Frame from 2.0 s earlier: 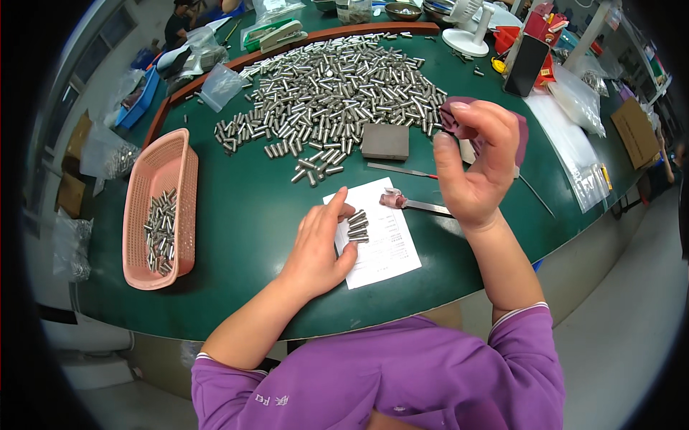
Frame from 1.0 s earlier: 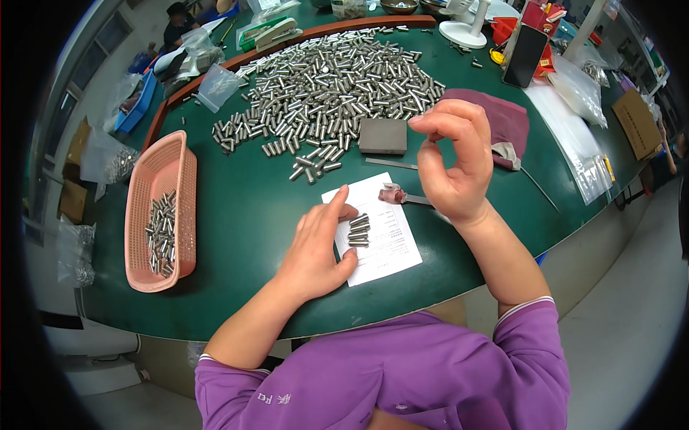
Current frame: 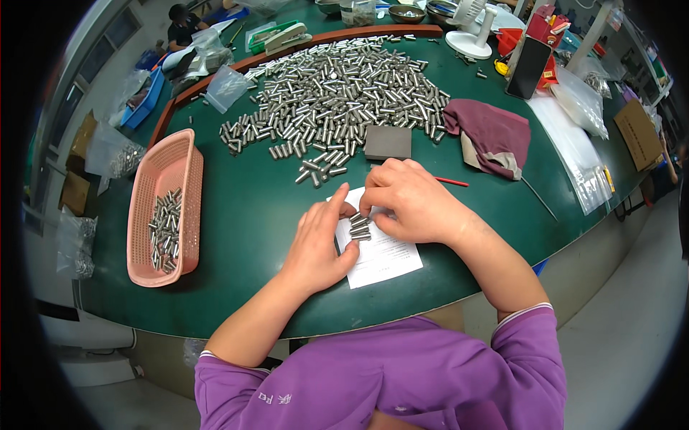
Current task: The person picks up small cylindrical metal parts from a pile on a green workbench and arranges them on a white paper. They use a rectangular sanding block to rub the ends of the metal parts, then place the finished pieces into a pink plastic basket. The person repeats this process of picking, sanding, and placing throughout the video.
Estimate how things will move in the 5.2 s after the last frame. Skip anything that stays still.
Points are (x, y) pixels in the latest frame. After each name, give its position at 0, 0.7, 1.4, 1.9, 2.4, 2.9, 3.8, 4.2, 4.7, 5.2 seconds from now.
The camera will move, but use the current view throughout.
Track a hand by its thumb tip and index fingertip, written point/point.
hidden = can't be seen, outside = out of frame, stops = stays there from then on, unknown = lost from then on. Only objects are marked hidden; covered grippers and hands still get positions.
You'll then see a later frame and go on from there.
gray sanding block: (389, 142) (389, 142) (389, 142) (386, 145) (322, 196) (321, 195) (322, 191) (319, 193) (320, 192) (327, 182)
small steel pin: (356, 217) (356, 215) (339, 206) (334, 198) hidden hidden hidden hidden hidden hidden
left hand: (349, 244)/(345, 183) (341, 241)/(347, 187) (337, 209)/(335, 195) (334, 206)/(334, 185) (337, 210)/(336, 191) (335, 209)/(333, 187) (333, 212)/(325, 192) (331, 208)/(330, 188) (332, 210)/(329, 186) (328, 206)/(328, 187)
right hand: (382, 213)/(375, 213) (380, 220)/(375, 213) (357, 216)/(357, 200) (400, 163)/(387, 140) (359, 210)/(334, 196) (362, 203)/(336, 191) (360, 205)/(337, 191) (357, 206)/(332, 192) (356, 209)/(331, 195) (363, 197)/(342, 183)

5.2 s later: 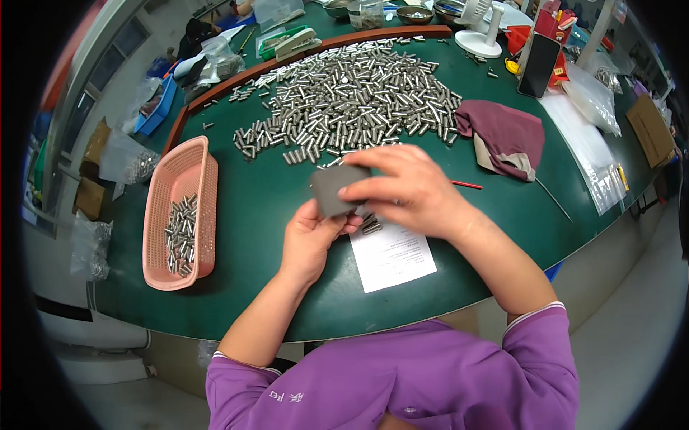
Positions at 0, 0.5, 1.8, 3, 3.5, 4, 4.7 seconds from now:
gray sanding block: (340, 189) (409, 161) (409, 161) (409, 161) (409, 161) (409, 161) (415, 159)
flat metal tool with pink-wrapped head: (462, 216) (462, 216) (462, 216) (422, 206) (424, 202) (454, 197) (454, 197)
small steel pin: hidden (367, 215) (354, 218) (336, 205) (342, 206) (337, 206) (350, 207)
left hand: (342, 212)/(341, 193) (363, 253)/(352, 237) (348, 221)/(345, 206) (335, 210)/(335, 192) (341, 213)/(342, 194) (336, 214)/(337, 194) (348, 216)/(348, 194)
right hand: (377, 204)/(355, 190) (386, 227)/(373, 208) (366, 227)/(365, 212) (433, 211)/(438, 204) (440, 206)/(441, 197) (481, 162)/(486, 154) (459, 168)/(461, 167)

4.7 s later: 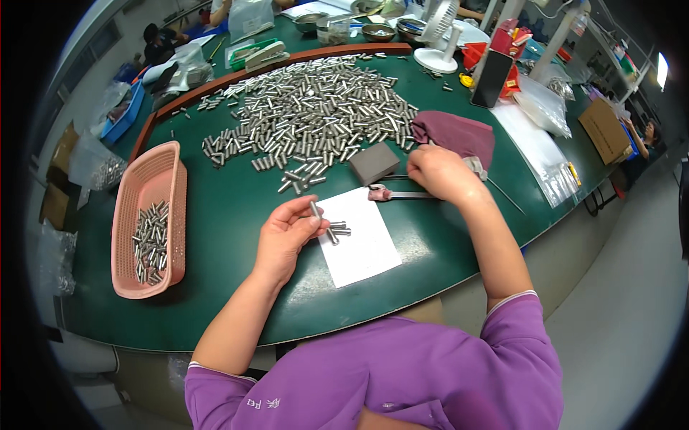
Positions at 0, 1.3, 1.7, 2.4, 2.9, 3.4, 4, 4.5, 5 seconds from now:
gray sanding block: (375, 163) (391, 152) stops
red-handled flat file: (405, 176) (342, 210) (364, 191) (323, 221) (350, 197) (358, 193) (428, 128) (433, 161) (433, 161)
small steel pin: (315, 210) (319, 219) (313, 213) (317, 217) (310, 213) (310, 212) (307, 219) (326, 245) (326, 240)
left hand: (314, 218)/(313, 197) (321, 226)/(316, 207) (313, 222)/(310, 201) (318, 226)/(312, 204) (312, 223)/(308, 200) (309, 220)/(309, 199) (309, 229)/(302, 210) (335, 260)/(321, 213) (333, 253)/(324, 203)
right hand: (416, 172)/(417, 170) (343, 207)/(352, 211) (363, 190)/(371, 194) (334, 210)/(342, 211) (349, 199)/(357, 201) (355, 195)/(364, 198) (438, 136)/(438, 131) (360, 237)/(339, 219) (352, 245)/(346, 222)

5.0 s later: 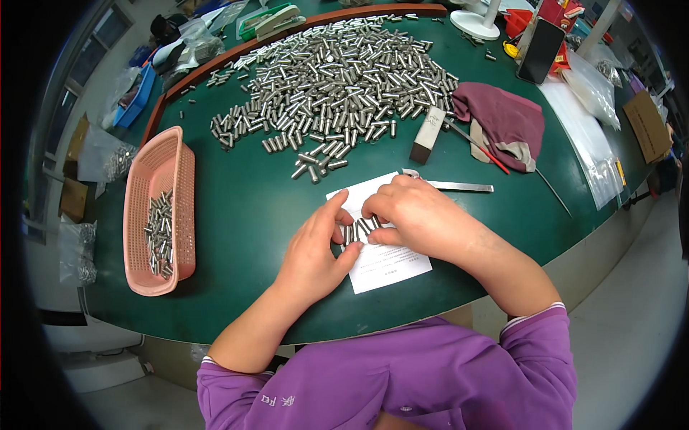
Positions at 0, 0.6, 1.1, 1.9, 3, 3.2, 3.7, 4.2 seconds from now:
small steel pin: (355, 232) (351, 234) (352, 231) (360, 233) (337, 212) (319, 224) (331, 228) (330, 224)
small steel pin: (348, 234) (345, 234) (346, 232) (352, 231) (330, 206) (319, 208) (329, 214) (327, 211)
small bunch of steel pins: (368, 225) (366, 227) (366, 225) (372, 224) (364, 196) (355, 205) stops
left hand: (356, 248)/(346, 192) (358, 250)/(344, 188) (353, 243)/(333, 185) (358, 238)/(343, 178) (326, 210)/(328, 199) (303, 199)/(327, 215) (318, 213)/(329, 211) (321, 216)/(328, 206)
right hand: (378, 240)/(371, 214) (376, 239)/(367, 217) (377, 234)/(371, 217) (375, 231)/(370, 219) (367, 200)/(361, 188) (359, 191)/(348, 195) (355, 198)/(343, 200) (356, 209)/(341, 196)

